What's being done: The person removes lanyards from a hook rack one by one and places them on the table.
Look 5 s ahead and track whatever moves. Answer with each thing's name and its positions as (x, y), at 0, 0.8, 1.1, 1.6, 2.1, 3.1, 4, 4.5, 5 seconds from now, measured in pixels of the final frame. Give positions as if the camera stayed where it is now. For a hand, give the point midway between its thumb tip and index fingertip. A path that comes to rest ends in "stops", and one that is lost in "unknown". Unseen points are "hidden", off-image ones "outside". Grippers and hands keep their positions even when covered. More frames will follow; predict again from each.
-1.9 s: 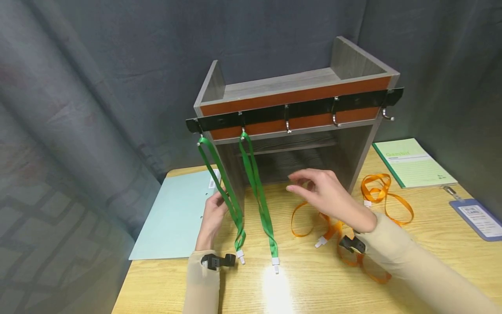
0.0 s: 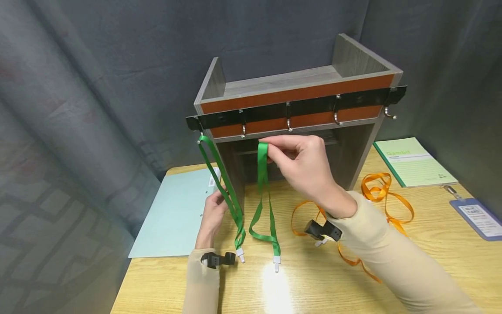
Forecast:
green lanyard: (264, 201) (278, 190) (288, 199) (306, 222) (298, 234) (291, 251) (296, 257) stops
right hand: (266, 144) (285, 126) (291, 147) (297, 180) (284, 193) (286, 220) (315, 249) (284, 212) (234, 173)

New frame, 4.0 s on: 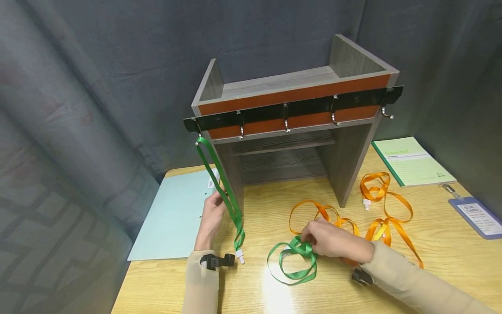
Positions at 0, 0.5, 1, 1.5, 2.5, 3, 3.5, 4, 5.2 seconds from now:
green lanyard: (225, 192) (225, 192) (225, 192) (225, 192) (226, 194) (226, 195) (226, 196) (238, 195) (243, 205)
right hand: (314, 249) (283, 212) (233, 174) (212, 162) (215, 158) (216, 152) (218, 146) (221, 138) (237, 161)

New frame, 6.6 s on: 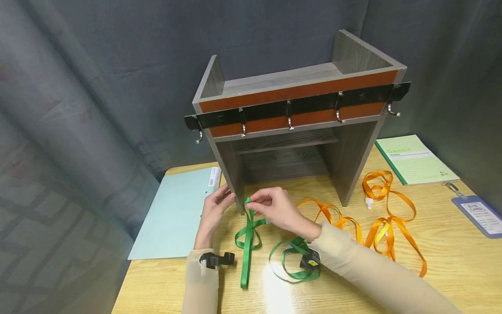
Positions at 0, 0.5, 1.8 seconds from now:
right hand: (249, 206) (251, 220) (257, 230)

